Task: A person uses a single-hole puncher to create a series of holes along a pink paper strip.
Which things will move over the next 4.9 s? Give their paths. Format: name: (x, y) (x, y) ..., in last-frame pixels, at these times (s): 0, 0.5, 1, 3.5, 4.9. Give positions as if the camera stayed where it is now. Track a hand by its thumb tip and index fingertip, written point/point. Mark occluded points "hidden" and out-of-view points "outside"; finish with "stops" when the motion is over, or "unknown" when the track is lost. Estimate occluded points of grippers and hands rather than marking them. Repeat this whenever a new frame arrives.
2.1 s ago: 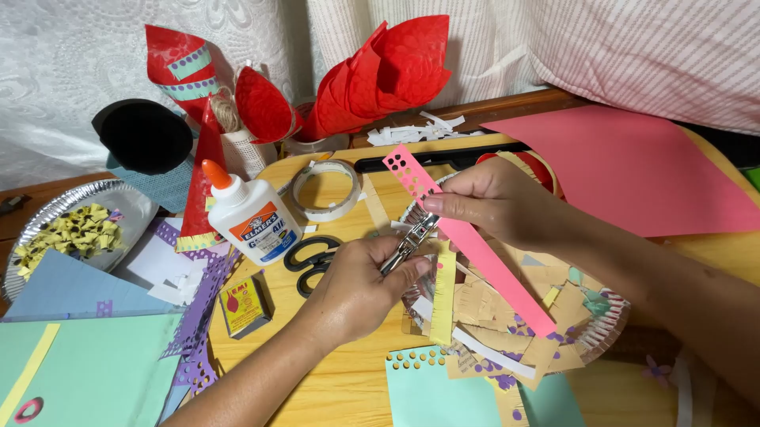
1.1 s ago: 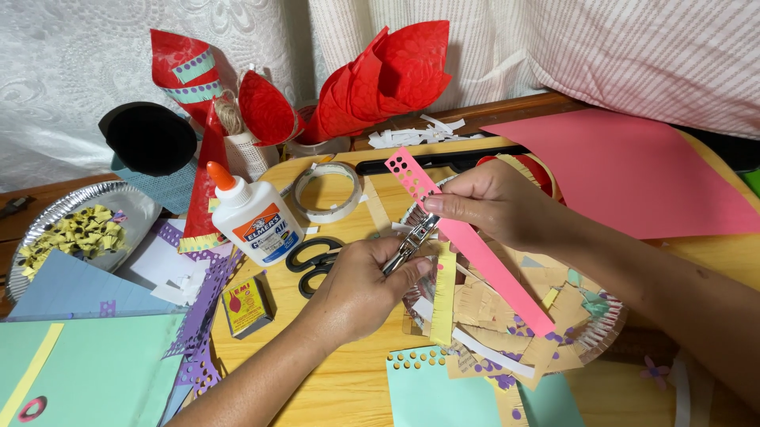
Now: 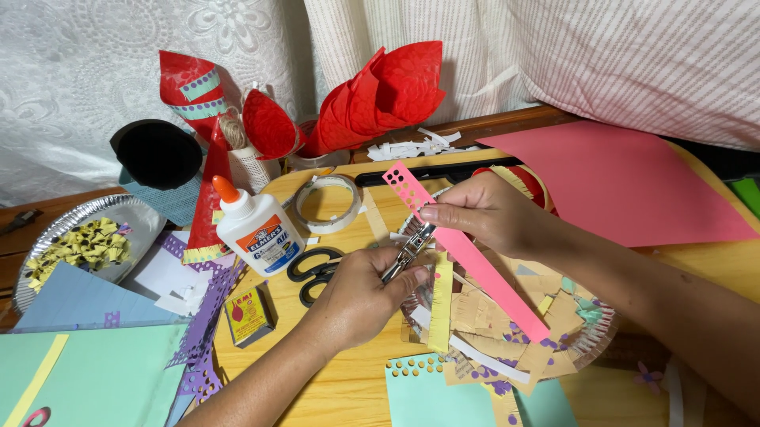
pink paper strip: (463, 250) (448, 238) (459, 224) (453, 238) (444, 229)
metal single-hole puncher: (407, 253) (398, 238) (393, 230) (403, 248) (396, 237)
left hand: (427, 259)/(407, 285) (420, 260)/(412, 282) (407, 262)/(409, 269) (423, 256)/(417, 275) (419, 257)/(416, 275)
right hand: (434, 211)/(457, 241) (433, 226)/(451, 243) (427, 215)/(445, 219) (419, 218)/(427, 243) (421, 225)/(429, 228)

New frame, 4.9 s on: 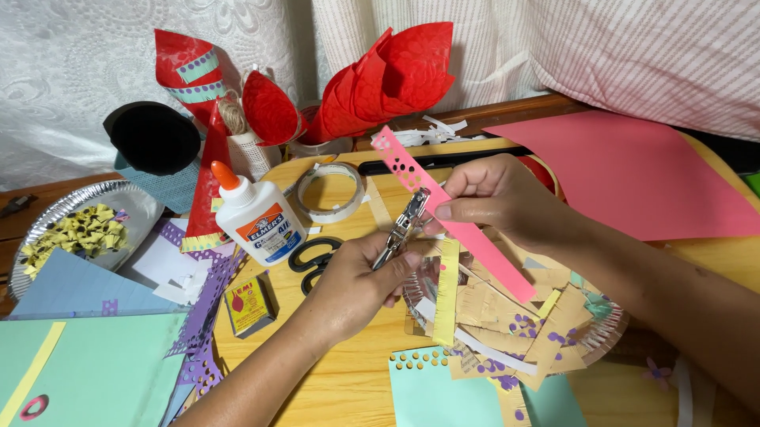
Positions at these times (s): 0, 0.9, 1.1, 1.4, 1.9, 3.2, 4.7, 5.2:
pink paper strip: (452, 221) (447, 238) (449, 228) (433, 229) (437, 230) (439, 237) (436, 226) (435, 227)
left hand: (425, 249)/(421, 267) (414, 261)/(423, 263) (413, 261)/(423, 264) (405, 264)/(415, 267) (410, 259)/(417, 269) (418, 252)/(408, 270) (414, 262)/(423, 266) (414, 259)/(409, 272)
right hand: (429, 216)/(437, 219) (433, 207)/(437, 216) (437, 205)/(439, 213) (433, 208)/(433, 203) (435, 217)/(421, 176) (448, 166)/(433, 176) (431, 235)/(403, 185) (436, 236)/(411, 151)

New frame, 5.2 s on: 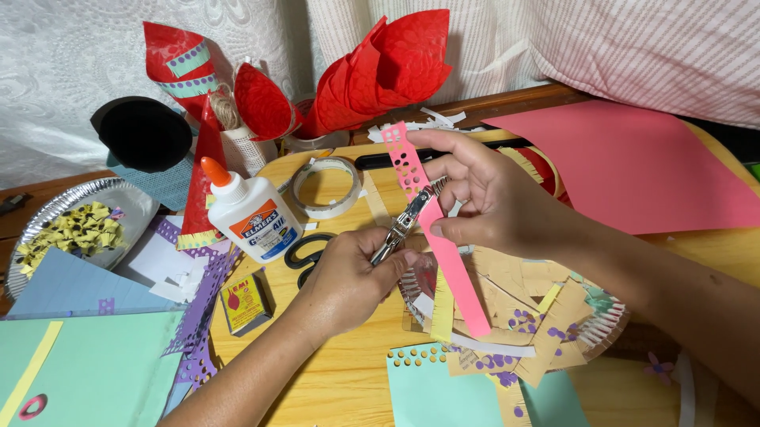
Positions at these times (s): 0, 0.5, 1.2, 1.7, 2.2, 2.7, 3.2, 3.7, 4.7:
pink paper strip: (432, 222) (435, 224) (439, 231) (443, 233) (441, 232) (442, 233) (442, 233) (442, 232) (436, 225)
left hand: (412, 255)/(406, 268) (412, 254)/(425, 249) (415, 248)/(401, 268) (420, 248)/(407, 269) (419, 253)/(404, 274) (422, 254)/(409, 274) (422, 253)/(410, 273) stops
right hand: (433, 231)/(407, 144) (435, 232)/(404, 147) (427, 202)/(427, 218) (429, 207)/(442, 226) (430, 209)/(443, 227) (429, 209)/(444, 228) (429, 209)/(442, 228) (432, 208)/(447, 227) (416, 221)/(426, 232)

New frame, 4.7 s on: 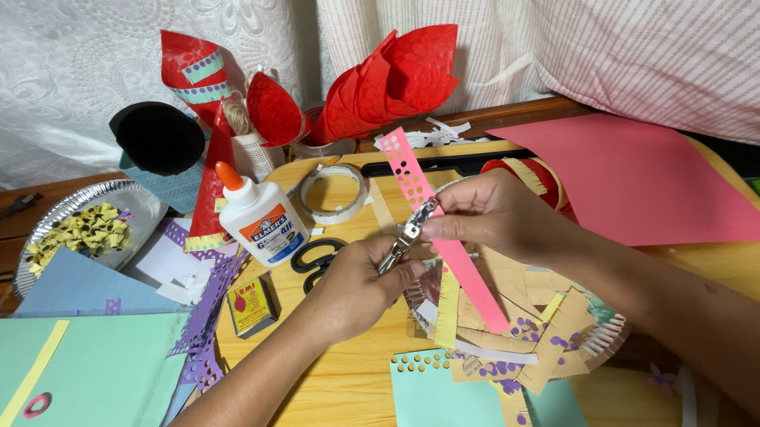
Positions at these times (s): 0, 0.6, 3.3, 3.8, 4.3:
pink paper strip: (442, 232) (438, 203) (448, 231) (444, 228) (426, 216)
right hand: (423, 228)/(432, 239) (432, 212)/(436, 213) (420, 214)/(430, 240) (420, 211)/(425, 234) (426, 223)/(430, 220)

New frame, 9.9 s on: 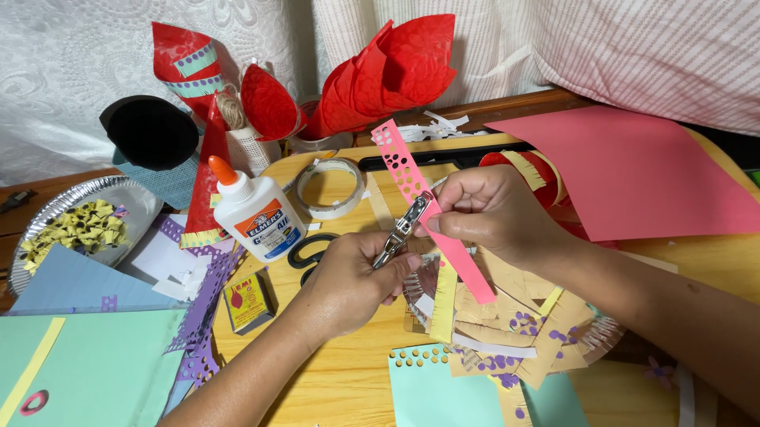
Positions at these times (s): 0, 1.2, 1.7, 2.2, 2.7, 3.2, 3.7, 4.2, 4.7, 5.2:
pink paper strip: (432, 211) (439, 229) (439, 228) (439, 228) (439, 227) (439, 228) (440, 225) (434, 202) (441, 180) (433, 178)
metal single-hole puncher: (403, 229) (406, 244) (405, 244) (405, 243) (405, 243) (406, 244) (405, 242) (400, 215) (399, 213) (404, 220)
left hand: (413, 261)/(408, 277) (430, 254)/(411, 281) (431, 255)/(409, 282) (434, 256)/(415, 280) (436, 262)/(422, 276) (441, 267)/(431, 270) (437, 273)/(432, 268) (413, 257)/(426, 237) (409, 251)/(418, 235) (412, 249)/(418, 244)
right hand: (430, 227)/(440, 227) (431, 206)/(447, 242) (431, 205)/(439, 241) (431, 205)/(439, 241) (432, 204)/(438, 240) (432, 204)/(441, 241) (419, 202)/(439, 246) (424, 206)/(432, 220) (430, 192)/(441, 202) (425, 199)/(437, 196)

